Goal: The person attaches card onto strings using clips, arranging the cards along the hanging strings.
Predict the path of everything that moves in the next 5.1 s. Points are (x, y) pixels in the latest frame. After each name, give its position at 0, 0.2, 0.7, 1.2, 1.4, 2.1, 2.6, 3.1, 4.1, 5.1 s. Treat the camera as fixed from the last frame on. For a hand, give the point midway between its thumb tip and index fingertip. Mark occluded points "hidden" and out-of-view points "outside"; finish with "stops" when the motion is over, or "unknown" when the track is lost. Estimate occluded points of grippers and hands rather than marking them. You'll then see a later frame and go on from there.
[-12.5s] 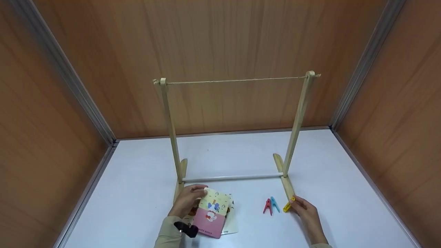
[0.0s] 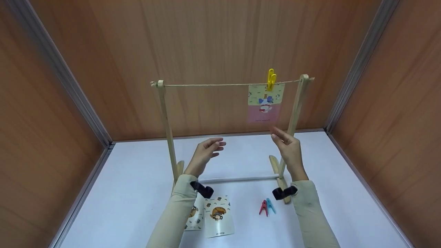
left hand: (218, 141) (216, 148) (212, 165) (209, 177) (209, 181) (208, 187) (208, 191) stops
right hand: (270, 131) (269, 139) (270, 158) (272, 173) (272, 178) (270, 194) (268, 202) (267, 206) stops

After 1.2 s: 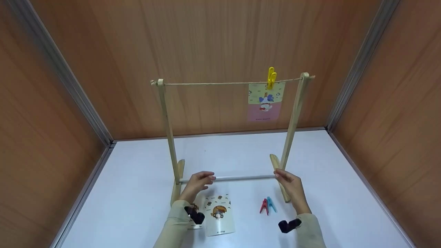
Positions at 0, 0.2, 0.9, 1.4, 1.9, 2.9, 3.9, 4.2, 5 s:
left hand: (210, 176) (210, 179) (209, 186) (208, 189) (208, 191) (208, 191) (209, 192) (211, 195) (212, 202)
right hand: (273, 172) (273, 177) (271, 193) (269, 200) (267, 205) stops

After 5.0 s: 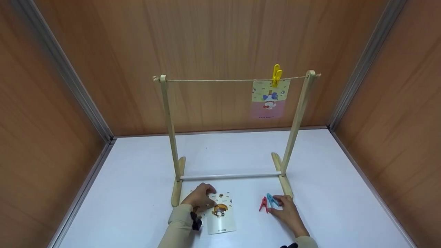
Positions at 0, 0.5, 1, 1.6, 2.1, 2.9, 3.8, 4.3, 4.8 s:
left hand: (213, 200) (212, 200) (212, 201) (211, 201) (211, 200) (209, 193) (208, 187) (211, 190) (213, 191)
right hand: (268, 204) (268, 205) (268, 205) (268, 205) (269, 202) (274, 200) stops

